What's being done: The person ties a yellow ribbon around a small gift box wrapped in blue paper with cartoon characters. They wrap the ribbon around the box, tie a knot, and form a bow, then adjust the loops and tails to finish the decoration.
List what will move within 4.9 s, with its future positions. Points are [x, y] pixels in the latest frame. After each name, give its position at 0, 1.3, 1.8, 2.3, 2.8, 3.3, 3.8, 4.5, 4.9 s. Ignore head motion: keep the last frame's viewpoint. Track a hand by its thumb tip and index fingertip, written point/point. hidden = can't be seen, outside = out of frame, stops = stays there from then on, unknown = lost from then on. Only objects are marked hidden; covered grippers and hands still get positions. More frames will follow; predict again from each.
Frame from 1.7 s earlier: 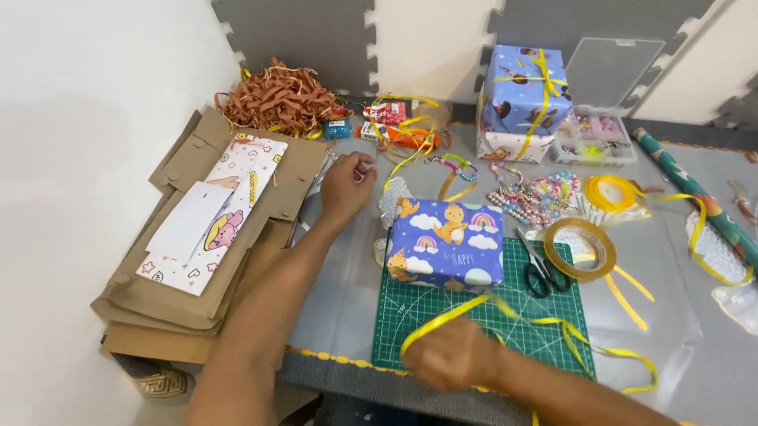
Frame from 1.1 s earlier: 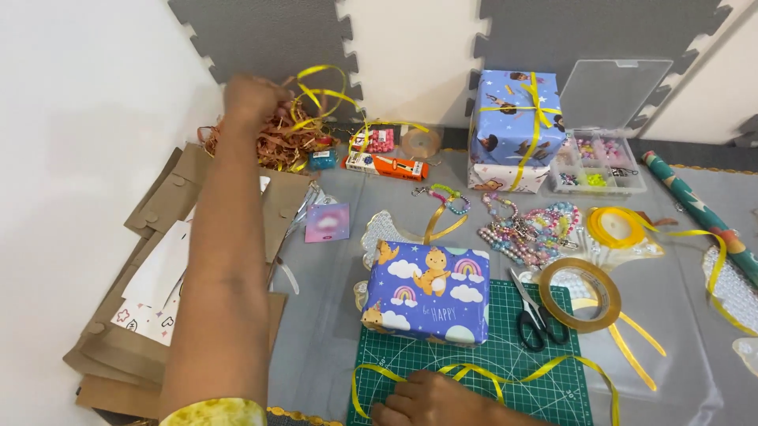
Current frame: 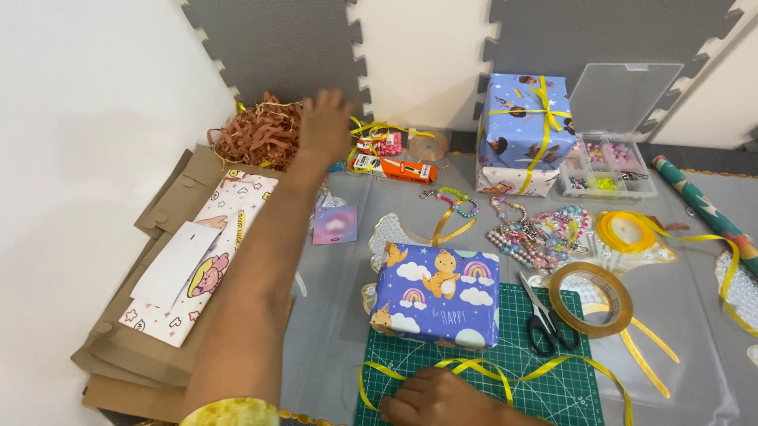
long yellow ribbon: [476, 367] [464, 280] [459, 239] [412, 258] [452, 280] [460, 261] [460, 257] [455, 259] [451, 337]
left hand: [339, 134]/[355, 106] [460, 321]/[469, 282] [367, 231]/[371, 254] [391, 267]/[396, 273] [408, 284]/[413, 289] [382, 267]/[385, 269] [369, 244]/[367, 265] [371, 248]/[367, 252] [357, 315]/[352, 324]
right hand: outside/[386, 412] [465, 282]/[461, 281] [534, 250]/[527, 251] [522, 254]/[518, 239] [500, 276]/[494, 275] [544, 261]/[543, 256] [555, 262]/[559, 259] [558, 271]/[551, 263] [548, 371]/[557, 369]

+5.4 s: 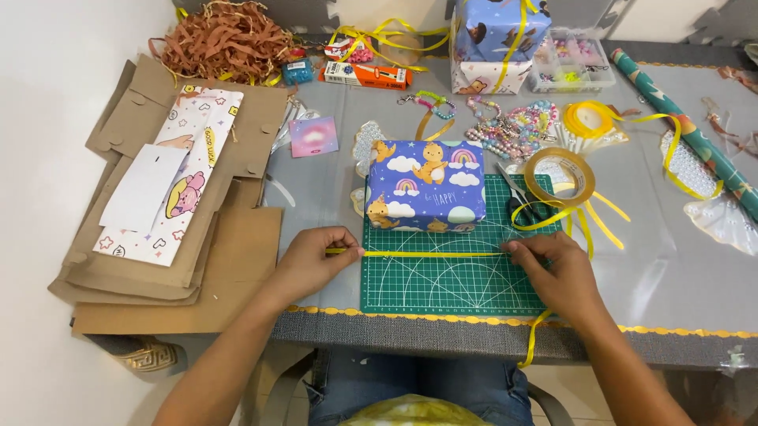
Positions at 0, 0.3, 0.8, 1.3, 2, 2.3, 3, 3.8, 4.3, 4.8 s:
blue gift box with dinosaur and rainbow paper: [426, 185] [426, 185] [426, 185] [426, 185] [426, 185] [434, 169] [442, 184] [442, 192] [434, 194] [434, 194]
long yellow ribbon: [431, 254] [433, 255] [432, 240] [475, 229] [496, 193] [566, 294] [564, 305] [562, 309] [503, 181] [523, 174]
left hand: [359, 251]/[359, 257] [356, 247]/[356, 253] [356, 233]/[350, 241] [356, 220]/[352, 227] [361, 201]/[358, 164] [364, 200]/[371, 147] [362, 207]/[374, 154] [353, 205]/[373, 159] [335, 194]/[333, 201] [394, 165]/[395, 171]
right hand: [514, 244]/[507, 247] [509, 256]/[507, 245] [511, 241]/[515, 232] [508, 226]/[512, 215] [497, 194]/[494, 142] [500, 191]/[482, 150] [504, 200]/[484, 159] [497, 180]/[488, 172] [508, 166]/[509, 160] [497, 171]/[493, 153]

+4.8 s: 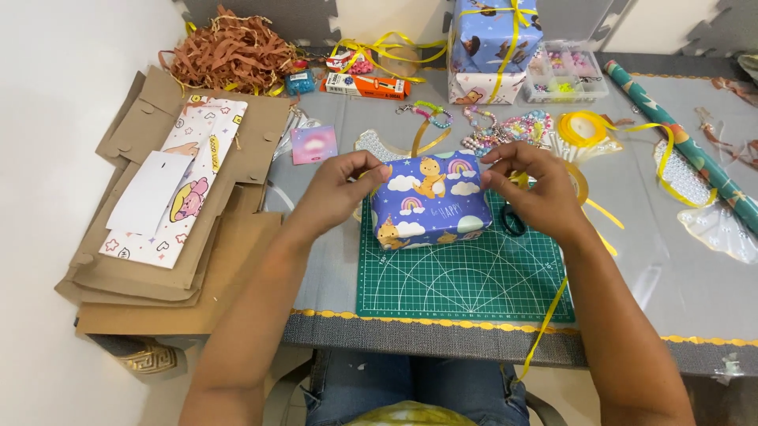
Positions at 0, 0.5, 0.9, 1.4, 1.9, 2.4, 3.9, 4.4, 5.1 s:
long yellow ribbon: [512, 180] [478, 195] [456, 199] [434, 194] [433, 204] [440, 198] [446, 183] [437, 196] [422, 193]
left hand: [387, 171]/[388, 177] [401, 175]/[401, 180] [397, 169]/[401, 186] [395, 190]/[401, 168] [387, 206]/[394, 204] [402, 195]/[406, 196] [415, 185]/[424, 186] [421, 191]/[423, 160] [413, 189]/[408, 182]
right hand: [487, 177]/[483, 160] [456, 201]/[449, 183] [458, 188]/[449, 176] [458, 202]/[455, 169] [447, 195]/[440, 181] [454, 192]/[448, 193] [437, 160]/[422, 166] [420, 183]/[415, 186] [424, 190]/[410, 175]

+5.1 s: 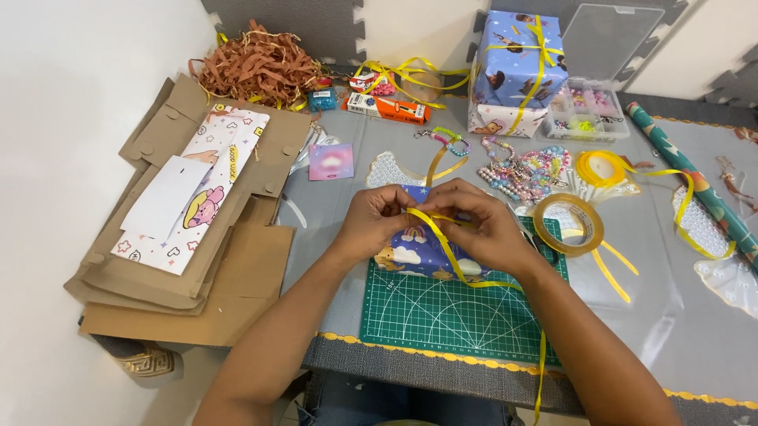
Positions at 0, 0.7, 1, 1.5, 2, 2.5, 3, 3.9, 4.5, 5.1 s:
long yellow ribbon: [434, 226] [436, 203] [426, 212] [416, 235] [413, 237] [410, 241] [395, 228] [416, 226] stops
left hand: [424, 220]/[420, 212] [413, 220]/[415, 224] [421, 264]/[421, 265] [410, 331]/[417, 325] [412, 357]/[417, 349] outside [299, 336]/[305, 320] [414, 312]/[413, 312] [395, 311]/[391, 318] [399, 307]/[398, 314]
right hand: [436, 224]/[423, 209] [430, 208]/[428, 207] [426, 207]/[424, 205] [411, 206]/[414, 207] [413, 198]/[414, 199] [408, 199]/[413, 199] [405, 199]/[410, 198] [416, 184]/[416, 179] [412, 186]/[424, 192] [418, 192]/[424, 191]

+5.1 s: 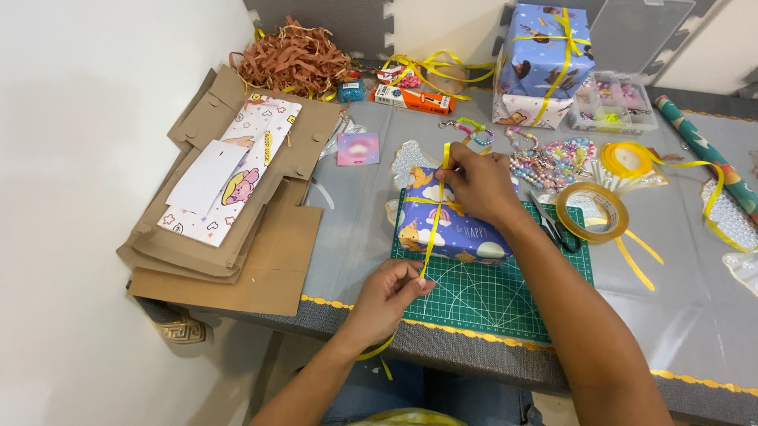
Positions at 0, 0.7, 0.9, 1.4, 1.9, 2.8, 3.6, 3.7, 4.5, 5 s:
blue gift box with dinosaur and rainbow paper: [455, 217] [462, 212] [462, 213] [460, 216] [461, 216] [473, 215] [467, 219] [467, 218] [453, 232] [455, 223]
long yellow ribbon: [439, 204] [451, 199] [449, 199] [447, 203] [448, 201] [462, 201] [452, 206] [452, 205] [433, 221] [439, 209]
left hand: [422, 280]/[420, 287] [418, 290]/[411, 257] [425, 298]/[427, 284] [416, 273]/[426, 293] [444, 277]/[445, 277] [435, 271]/[427, 269] [413, 226]/[414, 216] [405, 217]/[406, 211] [427, 138]/[419, 143] [436, 143]/[441, 145]
right hand: [443, 172]/[448, 172] [451, 165]/[458, 166] [446, 167]/[457, 169] [442, 170]/[454, 174] [452, 169]/[454, 169] [459, 168]/[463, 169] [451, 175]/[454, 174] [452, 174]/[454, 174] [430, 192]/[430, 189] [437, 181]/[441, 176]

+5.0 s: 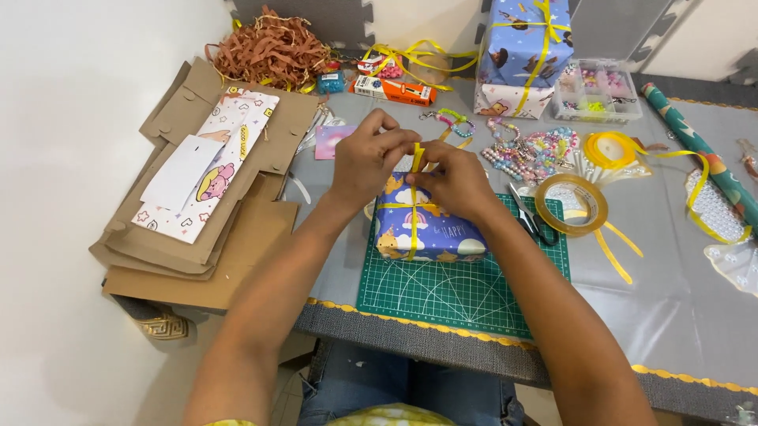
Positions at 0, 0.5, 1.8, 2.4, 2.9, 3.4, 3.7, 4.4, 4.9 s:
blue gift box with dinosaur and rainbow paper: [429, 220] [435, 222] [418, 245] stops
long yellow ribbon: [415, 206] [423, 199] [419, 220] [415, 217] [411, 214] [411, 212] [413, 216] [411, 218] [406, 207]
left hand: [410, 138]/[415, 141] [417, 198]/[407, 190] [417, 201]/[417, 202] [410, 189]/[413, 190] [407, 184]/[409, 189] [409, 183]/[413, 190] [410, 185]/[415, 190] [412, 186]/[413, 188] [385, 178]/[379, 171]
right hand: [413, 177]/[417, 172] [429, 171]/[433, 170] [450, 183]/[443, 176] [420, 185]/[426, 166] [413, 198]/[404, 186] [411, 199]/[405, 189] [408, 210]/[408, 194] stops

